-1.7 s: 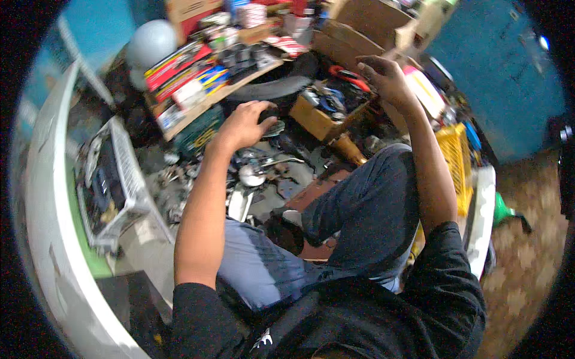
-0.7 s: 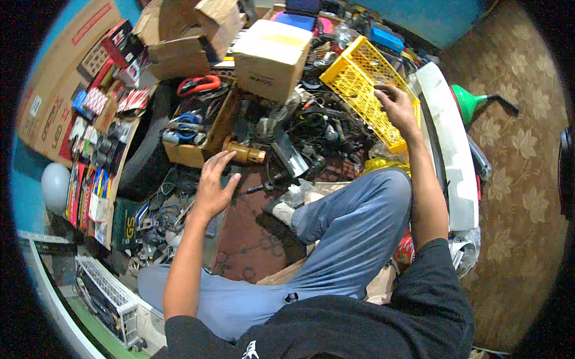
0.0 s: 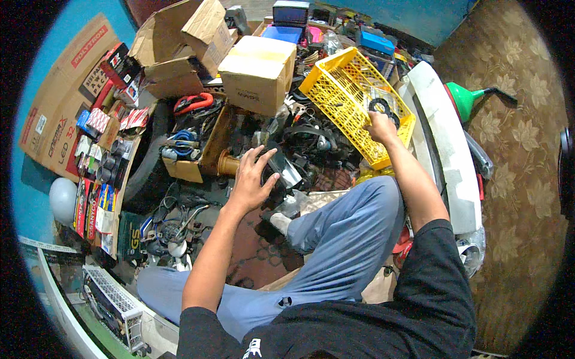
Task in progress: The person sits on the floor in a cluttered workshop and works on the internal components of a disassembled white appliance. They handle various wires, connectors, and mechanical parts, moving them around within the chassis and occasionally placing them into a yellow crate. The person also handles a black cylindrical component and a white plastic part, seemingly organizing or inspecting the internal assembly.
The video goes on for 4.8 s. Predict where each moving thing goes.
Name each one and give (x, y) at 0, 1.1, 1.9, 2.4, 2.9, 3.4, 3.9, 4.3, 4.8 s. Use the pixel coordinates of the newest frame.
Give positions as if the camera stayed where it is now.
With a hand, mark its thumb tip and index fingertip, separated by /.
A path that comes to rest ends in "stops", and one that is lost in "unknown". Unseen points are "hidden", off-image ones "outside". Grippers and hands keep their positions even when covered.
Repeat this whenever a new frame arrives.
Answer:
yellow plastic crate: (356, 103) (240, 76) (183, 176) (174, 200) (179, 234) (193, 241) stops
black plastic ring housing: (378, 107) (267, 49) (185, 178) (176, 201) (181, 232) (208, 239) (226, 232) (238, 230) (210, 206)
black round hub with white ribbon cable: (391, 119) (291, 47) (179, 140) (173, 160) (189, 198) (211, 217) (229, 206) (231, 208) (189, 182)
left hand: (276, 175)/(273, 149) (177, 200)/(150, 180) (174, 235)/(162, 219) (167, 252)/(152, 238) (161, 274)/(147, 255) (174, 255)/(152, 245) (221, 232)/(206, 221) (229, 237)/(224, 226) (208, 212)/(200, 209)
right hand: (364, 127)/(370, 119) (297, 113)/(294, 107) (229, 188)/(219, 186) (228, 229)/(218, 206) (224, 197)/(220, 183) (225, 198)/(224, 187) (236, 206)/(225, 191) (237, 204)/(227, 191) (191, 178)/(186, 167)

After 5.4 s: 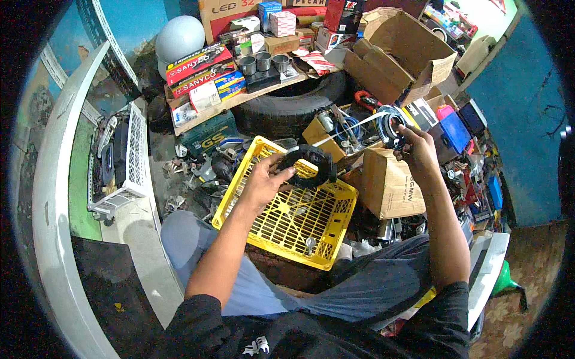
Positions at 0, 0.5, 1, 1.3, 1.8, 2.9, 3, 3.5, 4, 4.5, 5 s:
black plastic ring housing: (305, 167) (307, 155) (319, 168) (320, 175) (320, 170) (307, 157) (301, 151) (308, 169) (310, 172) (307, 175) (308, 177)
black round hub with white ribbon cable: (392, 127) (368, 148) (340, 159) (329, 161) (327, 159) (352, 150) (363, 148) (343, 173) (330, 169) (321, 171) (320, 168)
left hand: (294, 172)/(292, 159) (299, 158)/(299, 154) (319, 169)/(316, 166) (319, 174)/(316, 163) (306, 162)/(317, 157) (282, 153)/(295, 149) (276, 151)/(288, 146) (286, 153)/(302, 153) (302, 165)/(324, 166) (293, 157)/(317, 159) (292, 155)/(316, 157)
right hand: (401, 126)/(394, 127) (374, 141)/(369, 148) (352, 154)/(347, 160) (341, 159)/(338, 162) (339, 160)/(350, 149) (348, 162)/(345, 168) (354, 157)/(347, 161) (333, 167)/(329, 173) (337, 166)/(334, 167) (325, 173)/(335, 172) (328, 166)/(330, 176)

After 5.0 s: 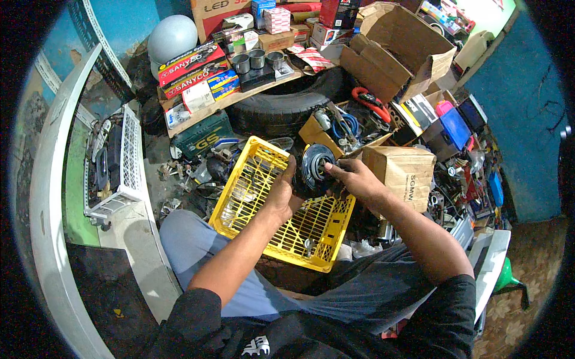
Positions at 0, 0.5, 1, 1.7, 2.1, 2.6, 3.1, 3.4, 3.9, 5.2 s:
black plastic ring housing: (305, 178) (313, 178) (309, 171) (312, 170) (318, 171) (278, 162) (166, 170) (111, 184) (118, 196) (109, 194)
black round hub with white ribbon cable: (317, 168) (319, 167) (319, 164) (321, 164) (326, 165) (289, 154) (179, 161) (119, 173) (121, 178) (115, 175)
left hand: (288, 155)/(313, 157) (301, 161)/(317, 160) (303, 165)/(312, 157) (318, 173)/(314, 161) (320, 177)/(315, 163) (287, 166)/(270, 147) (152, 175)/(152, 168) (105, 184)/(103, 175) (100, 200)/(101, 198) (120, 192)/(97, 198)
right hand: (325, 166)/(328, 176) (328, 165)/(334, 179) (324, 170)/(336, 157) (323, 178)/(326, 161) (326, 180)/(327, 162) (298, 166)/(295, 142) (180, 158)/(178, 144) (122, 168)/(124, 160) (125, 178)/(125, 161) (128, 196)/(112, 179)

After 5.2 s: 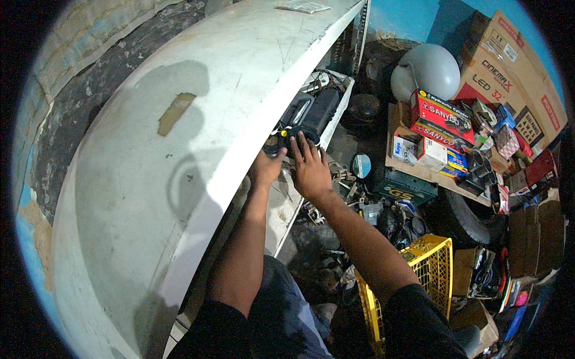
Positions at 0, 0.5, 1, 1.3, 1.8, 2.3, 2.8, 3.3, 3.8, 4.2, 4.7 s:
yellow plastic crate: (409, 285) (409, 285) (409, 285) (409, 285) (409, 285) (409, 285) (403, 291) (408, 300) (416, 311) (392, 323) (378, 319)
black plastic ring housing: (272, 144) (269, 138) (265, 138) (265, 136) (266, 135) (286, 142) stops
black round hub with white ribbon cable: (302, 138) (302, 141) (301, 140) (300, 141) (302, 139) (317, 148) stops
left hand: (283, 152)/(250, 130) (279, 156)/(250, 132) (276, 151)/(250, 132) (272, 151)/(249, 131) (276, 146)/(247, 126) (430, 206)/(441, 170) (426, 267)/(445, 233) (417, 261)/(422, 222) (398, 282)/(404, 248) (369, 278)/(368, 259) (357, 275)/(358, 259)
right hand: (294, 168)/(294, 137) (300, 171)/(293, 139) (295, 176)/(290, 140) (295, 174)/(289, 140) (300, 175)/(293, 142) (471, 278)/(485, 262) (415, 339)/(429, 339) (444, 330)/(450, 327) (464, 328)/(468, 326) (448, 331)/(447, 332) (432, 326)/(429, 332)

